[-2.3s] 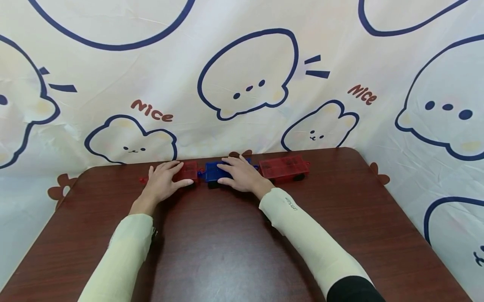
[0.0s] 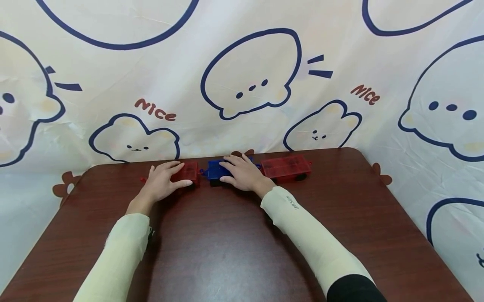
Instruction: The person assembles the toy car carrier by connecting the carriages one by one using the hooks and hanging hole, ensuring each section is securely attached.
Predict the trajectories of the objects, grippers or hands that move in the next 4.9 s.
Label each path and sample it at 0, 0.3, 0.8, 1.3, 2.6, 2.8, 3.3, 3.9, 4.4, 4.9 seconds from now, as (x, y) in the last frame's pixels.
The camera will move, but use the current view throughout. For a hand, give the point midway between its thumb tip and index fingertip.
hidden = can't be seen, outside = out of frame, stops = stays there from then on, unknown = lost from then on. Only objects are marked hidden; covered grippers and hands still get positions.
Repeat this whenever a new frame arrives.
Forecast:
left hand: (182, 172) (182, 173) (182, 174) (183, 173) (190, 170) (193, 169) (199, 168) (207, 168) (213, 168) (219, 168)

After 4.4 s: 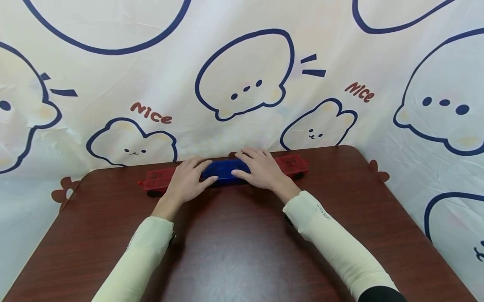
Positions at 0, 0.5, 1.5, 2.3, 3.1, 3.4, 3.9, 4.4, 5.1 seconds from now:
left hand: (210, 169) (217, 169) (226, 168) (232, 169) stops
right hand: (229, 163) (237, 167) (254, 164) (258, 166) (259, 171) stops

